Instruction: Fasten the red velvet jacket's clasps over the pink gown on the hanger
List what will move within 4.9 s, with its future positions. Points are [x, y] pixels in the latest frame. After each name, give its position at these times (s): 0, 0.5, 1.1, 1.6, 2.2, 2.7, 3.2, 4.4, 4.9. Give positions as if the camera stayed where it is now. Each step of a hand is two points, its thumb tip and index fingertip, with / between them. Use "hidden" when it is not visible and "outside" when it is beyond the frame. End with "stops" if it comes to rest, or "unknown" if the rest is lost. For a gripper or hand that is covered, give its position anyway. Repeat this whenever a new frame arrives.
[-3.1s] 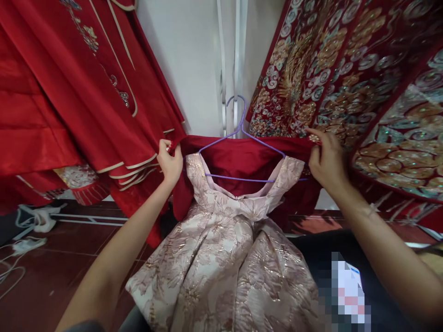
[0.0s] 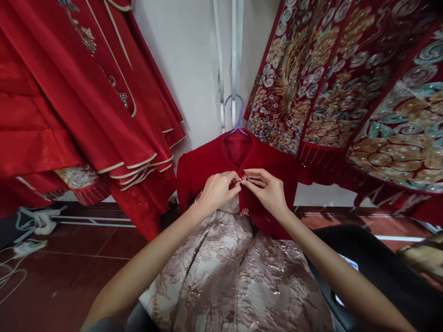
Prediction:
left hand: [238, 185]/[239, 183] [239, 182]/[239, 183] [240, 181]/[238, 179] [239, 179]/[241, 177] [237, 179]/[239, 176] [239, 181]/[241, 177] [239, 181]/[241, 176] [238, 181]/[241, 174] [222, 210]/[219, 204]
right hand: [244, 183]/[244, 172] [245, 181]/[244, 171] [248, 180]/[246, 173] [247, 177]/[246, 169] [243, 177]/[240, 173] [245, 175]/[241, 172] [245, 176]/[240, 173] [246, 176]/[242, 173] [254, 210]/[250, 194]

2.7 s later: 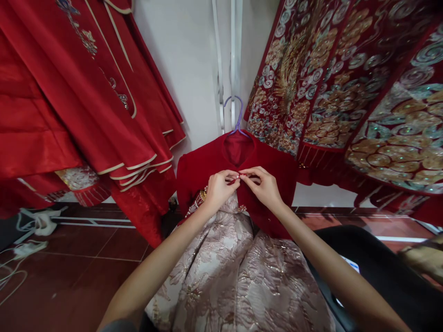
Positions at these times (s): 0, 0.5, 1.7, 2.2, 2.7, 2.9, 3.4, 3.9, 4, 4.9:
red velvet jacket: [237, 171] [237, 170] [238, 170] [237, 175] [236, 171] [236, 175] [234, 180] stops
left hand: [239, 181]/[241, 177] [238, 181]/[241, 177] [237, 182]/[240, 175] [221, 211]/[219, 205] [228, 199]/[227, 194] [249, 218]/[252, 205] [218, 206]/[219, 205] [218, 204]/[218, 192] [217, 202]/[218, 193] [214, 203]/[214, 199]
right hand: [244, 176]/[240, 173] [245, 177]/[240, 173] [245, 177]/[242, 173] [254, 211]/[250, 194] [276, 174]/[284, 174] [235, 196]/[239, 189] [224, 199]/[222, 194] [227, 197]/[222, 191] [226, 195]/[221, 190] [228, 199]/[231, 195]

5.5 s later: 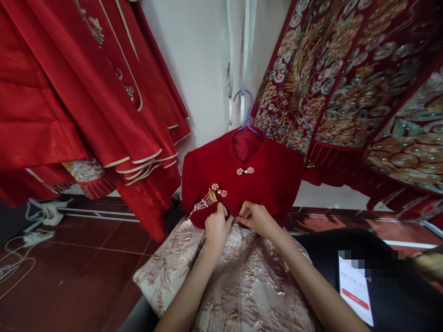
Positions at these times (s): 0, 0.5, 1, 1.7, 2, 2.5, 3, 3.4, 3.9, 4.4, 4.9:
left hand: [229, 216]/[226, 213] [228, 216]/[229, 213] [225, 218]/[225, 214] [229, 217]/[227, 213] [227, 217]/[227, 213] [219, 214]/[218, 209] [224, 218]/[225, 215] [227, 217]/[227, 216] [225, 213]/[224, 210] [233, 218]/[229, 216] [222, 192]/[221, 190]
right hand: [239, 219]/[241, 217] [244, 209]/[243, 206] [233, 211]/[229, 209] [233, 212]/[228, 209] [232, 213]/[227, 210] [241, 202]/[237, 200] [239, 207]/[235, 204] [232, 215]/[230, 213] [243, 212]/[238, 215] [235, 222]/[235, 218] [248, 228]/[246, 225]

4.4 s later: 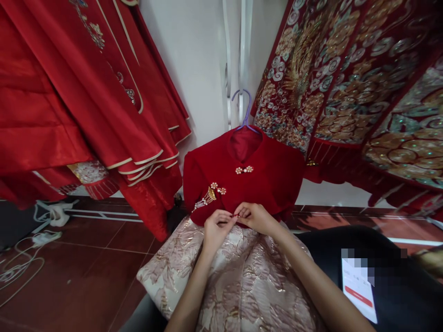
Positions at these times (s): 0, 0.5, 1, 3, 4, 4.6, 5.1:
red velvet jacket: [242, 179] [243, 179] [245, 180] [244, 153] [208, 182] stops
pink brocade gown: [232, 273] [232, 273] [232, 273] [232, 273] [235, 245] [240, 250] [236, 252]
left hand: [234, 216]/[229, 215] [223, 191]/[221, 189] [241, 178]/[243, 174] unknown
right hand: [236, 220]/[236, 217] [249, 226]/[247, 223] [257, 236]/[254, 233] [285, 152]/[288, 144] [307, 171]/[308, 170] [304, 184]/[304, 182] [329, 177]/[333, 178]

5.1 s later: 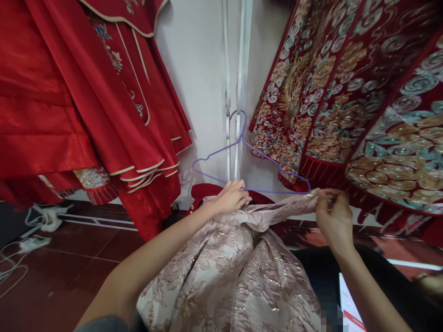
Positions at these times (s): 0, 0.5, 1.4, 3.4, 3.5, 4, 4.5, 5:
red velvet jacket: [206, 192] [206, 192] [206, 192] [242, 174] [243, 173] [239, 173] [240, 178] [240, 177]
left hand: [252, 199]/[246, 202] [248, 193]/[249, 195] [179, 175]/[180, 177] [188, 146]/[186, 147] [182, 145]/[181, 144] [217, 173]/[216, 170] [234, 186]/[232, 178] [233, 188]/[234, 185]
right hand: [321, 193]/[324, 195] [278, 161]/[276, 161] [278, 160]/[275, 156] unknown

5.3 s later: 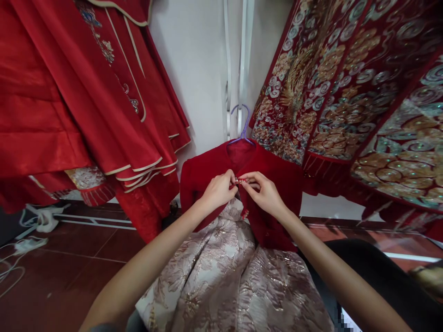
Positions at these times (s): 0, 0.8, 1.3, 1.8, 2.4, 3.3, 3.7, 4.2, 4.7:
red velvet jacket: [241, 175] [241, 173] [241, 176] [242, 174] [241, 177] [241, 177] [241, 179] [240, 183] [238, 188]
left hand: [234, 187]/[236, 183] [247, 184]/[243, 185] [236, 200]/[234, 181] [229, 182]/[230, 181] [236, 186]/[236, 185] [236, 183]/[240, 184] [239, 195]/[240, 179] [210, 224]/[219, 205] [247, 225]/[253, 214]
right hand: [243, 184]/[241, 180] [248, 182]/[248, 175] [247, 183]/[248, 179] [246, 183]/[247, 179] [242, 184]/[244, 181] [242, 184]/[244, 180] [243, 186]/[249, 175] [252, 217]/[246, 202] [252, 199]/[251, 192]

